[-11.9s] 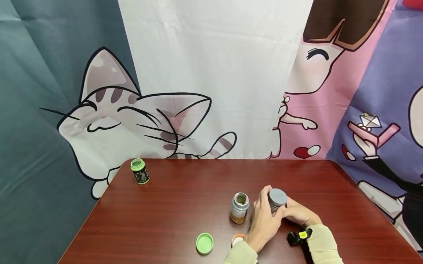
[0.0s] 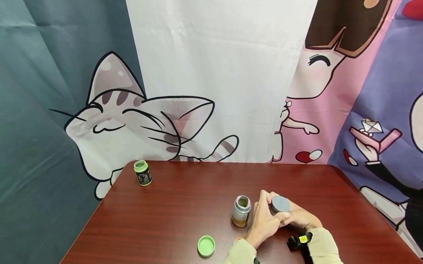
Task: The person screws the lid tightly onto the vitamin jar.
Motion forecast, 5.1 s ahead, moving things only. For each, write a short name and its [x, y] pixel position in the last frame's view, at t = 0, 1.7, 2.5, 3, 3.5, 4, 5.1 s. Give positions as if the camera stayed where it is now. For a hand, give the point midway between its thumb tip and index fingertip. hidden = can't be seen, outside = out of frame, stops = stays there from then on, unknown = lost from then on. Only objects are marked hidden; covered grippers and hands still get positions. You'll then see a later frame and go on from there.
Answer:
left hand: [281, 211] [283, 211] [269, 197] [254, 189] [252, 200] [235, 215] [244, 247]
right hand: [275, 218] [275, 216] [274, 212] [279, 198] [279, 193] [250, 190] [237, 195]

